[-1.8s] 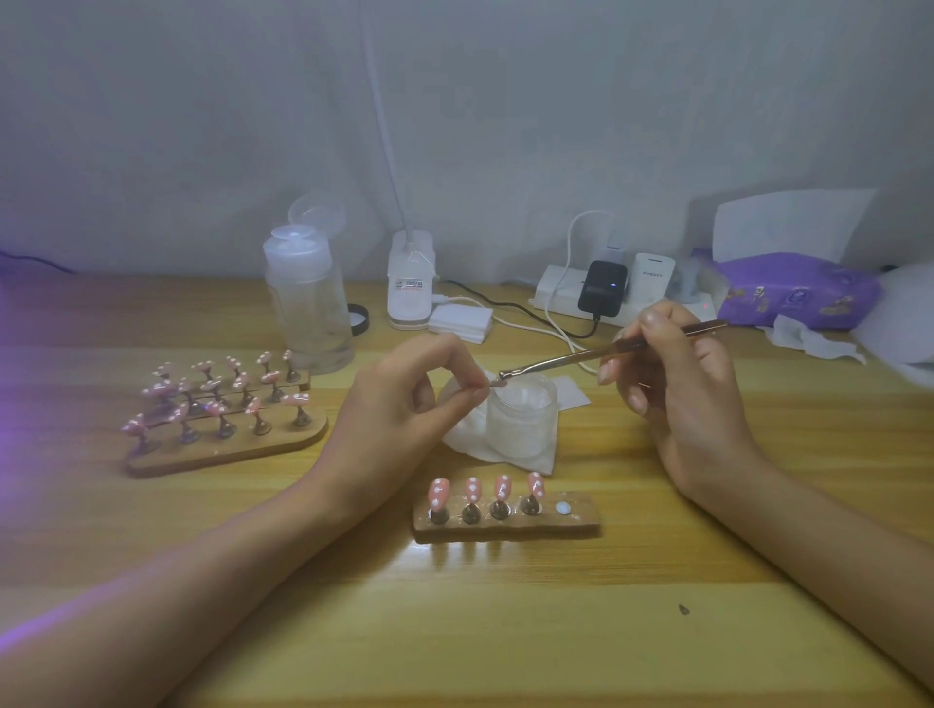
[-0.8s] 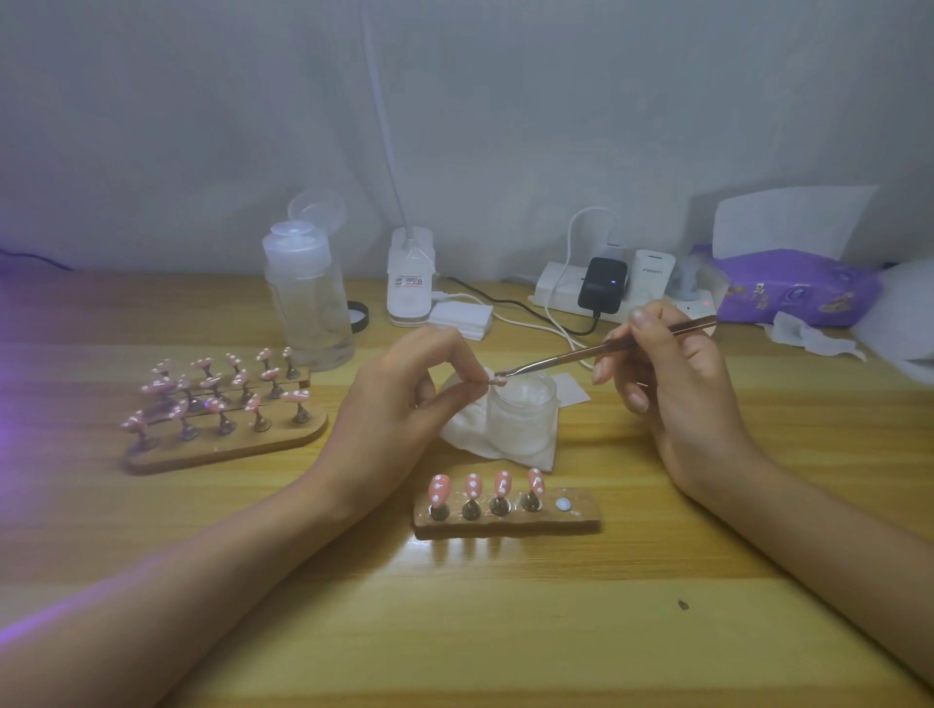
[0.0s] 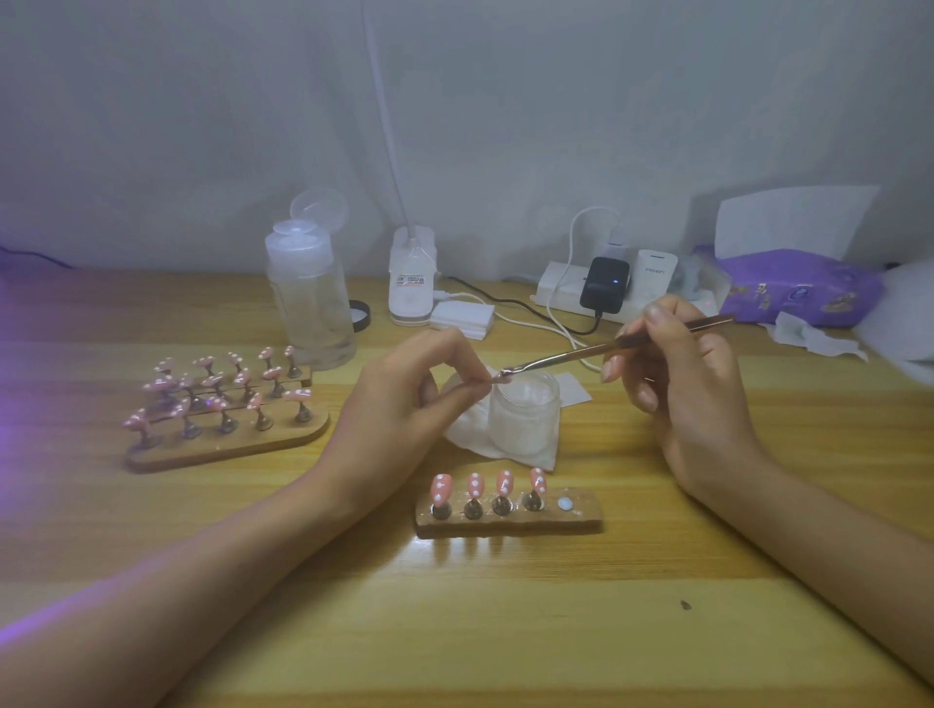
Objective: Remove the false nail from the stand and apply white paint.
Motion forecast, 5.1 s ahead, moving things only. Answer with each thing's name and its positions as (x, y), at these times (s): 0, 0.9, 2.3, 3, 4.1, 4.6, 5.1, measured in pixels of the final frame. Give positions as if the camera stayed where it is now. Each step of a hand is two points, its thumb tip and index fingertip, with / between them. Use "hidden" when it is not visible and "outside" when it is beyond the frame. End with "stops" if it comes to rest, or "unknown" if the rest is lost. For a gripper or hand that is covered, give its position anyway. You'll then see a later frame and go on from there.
thin brown nail brush: (616, 345) (613, 351) (677, 350) (573, 289) (540, 321) (558, 316) (615, 422)
pink dotted false nail on peg: (498, 380) (496, 380) (500, 381) (486, 354) (486, 364) (511, 359) (568, 483)
left hand: (484, 385)/(478, 392) (484, 386)/(474, 396) (486, 390)/(477, 398) (480, 366)/(461, 361) (476, 366)/(464, 369) (443, 322)/(455, 354) (398, 291)/(434, 350)
right hand: (647, 303)/(633, 334) (642, 310)/(628, 341) (695, 323)/(692, 297) (527, 370)/(511, 351) (477, 378)/(483, 361) (498, 370)/(505, 363) (554, 504)/(570, 489)

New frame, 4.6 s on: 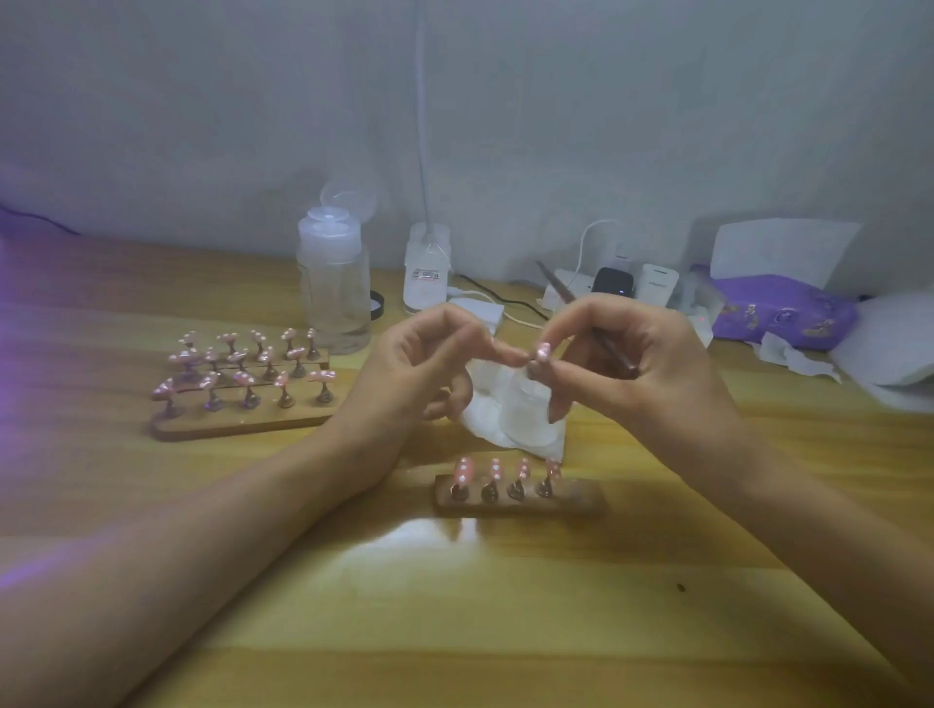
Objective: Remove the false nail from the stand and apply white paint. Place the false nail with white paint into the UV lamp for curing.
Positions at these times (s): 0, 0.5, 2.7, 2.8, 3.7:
thin brown nail brush: (588, 318) (626, 421) hidden hidden (862, 446)
pink dotted false nail on peg: (541, 355) (579, 474) outside hidden hidden
rectangular wooden stand with false nails: (518, 496) (518, 496) outside outside outside
oval wooden stand with false nails: (251, 413) (251, 413) (251, 413) (284, 375) outside
left hand: (484, 315)/(488, 346) (430, 284)/(465, 341) unknown
right hand: (530, 364)/(534, 358) (565, 492)/(580, 480) outside unknown

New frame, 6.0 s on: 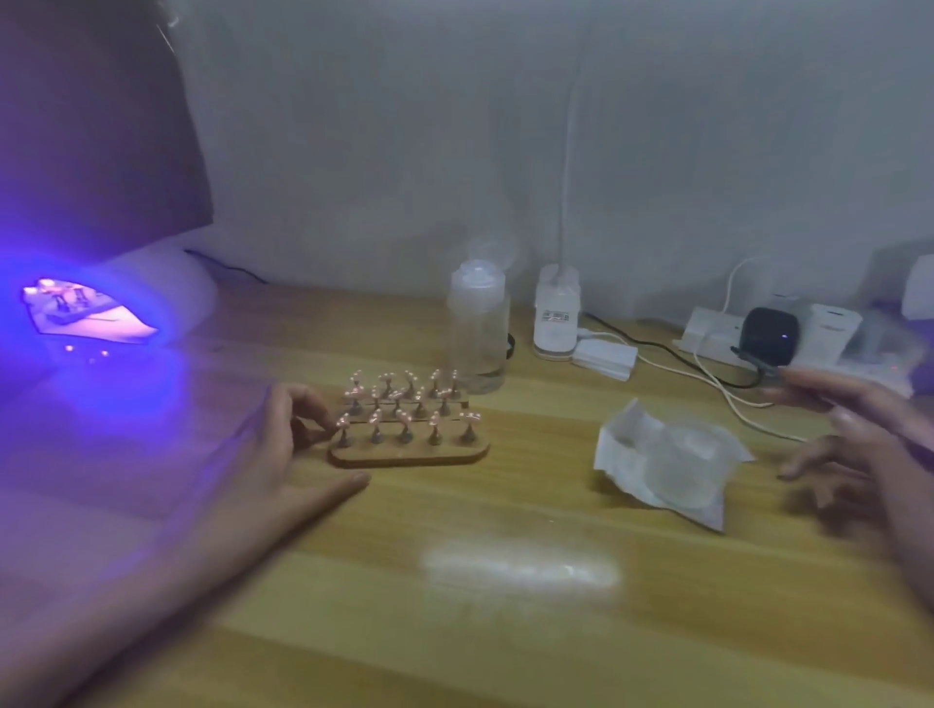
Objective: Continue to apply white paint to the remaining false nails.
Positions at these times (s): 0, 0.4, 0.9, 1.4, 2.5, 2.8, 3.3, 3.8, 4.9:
thin brown nail brush: (854, 401) (847, 422) (837, 408) (845, 407) (804, 388) (779, 398) (814, 413) (803, 413) (795, 419)
oval wooden stand with false nails: hidden hidden (462, 518) (718, 572) (704, 567) stops
pink dotted false nail on peg: (343, 428) (349, 443) (387, 490) (629, 522) (659, 381) (669, 358) (654, 411) (662, 429) (664, 432)
left hand: (363, 486)/(322, 419) (361, 493)/(332, 441) (411, 547)/(381, 426) (658, 561)/(658, 483) (675, 396)/(671, 405) (680, 357)/(678, 367) (651, 423)/(646, 419) (650, 439)/(651, 440) (649, 438)/(651, 441)
right hand: (843, 413)/(793, 385) (836, 412)/(795, 396) (853, 400)/(829, 391) (873, 396)/(883, 404) (812, 361)/(811, 379) (760, 374)/(785, 391) (850, 384)/(871, 404) (837, 385)/(869, 413) (831, 388)/(844, 415)

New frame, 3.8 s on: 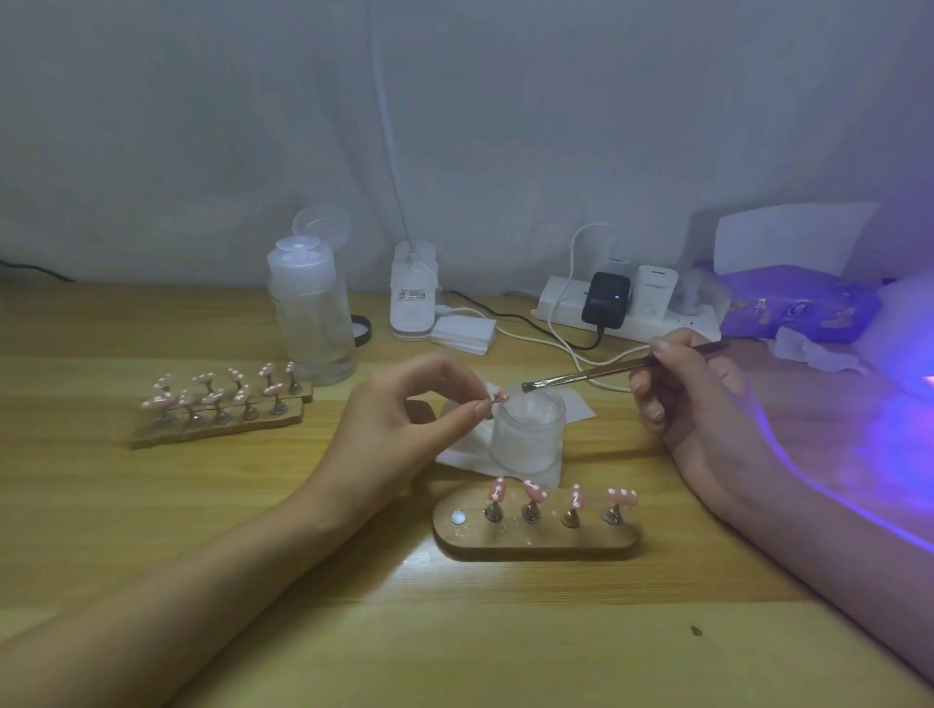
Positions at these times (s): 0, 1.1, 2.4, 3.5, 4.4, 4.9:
right hand: (649, 337)/(669, 359) (638, 339)/(651, 363) (646, 336)/(657, 360) stops

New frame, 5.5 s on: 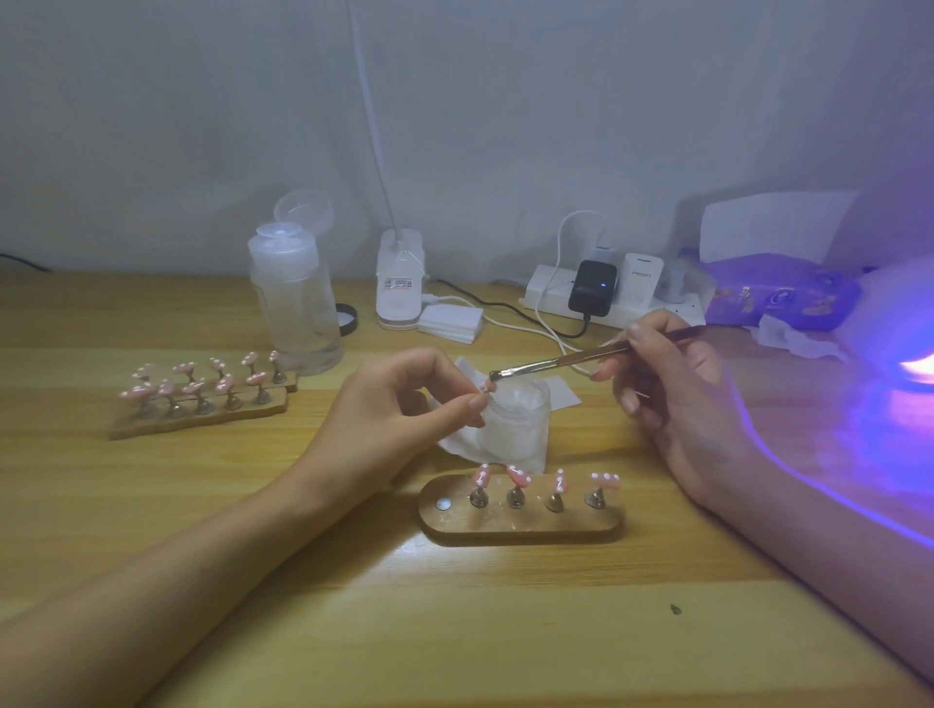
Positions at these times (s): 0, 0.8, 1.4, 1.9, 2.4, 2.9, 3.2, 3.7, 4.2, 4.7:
pink dotted false nail on peg: (487, 387) (488, 385) (487, 385) (488, 386) (488, 389) (488, 389) (488, 390) (447, 311) (419, 461) (450, 496)
left hand: (488, 402)/(473, 411) (486, 394)/(472, 405) (483, 390)/(469, 405) (480, 389)/(468, 404) (480, 390)/(467, 399) (483, 390)/(466, 399) (488, 389)/(469, 403) (446, 315)/(448, 316) (434, 466)/(434, 462) (452, 511)/(444, 498)

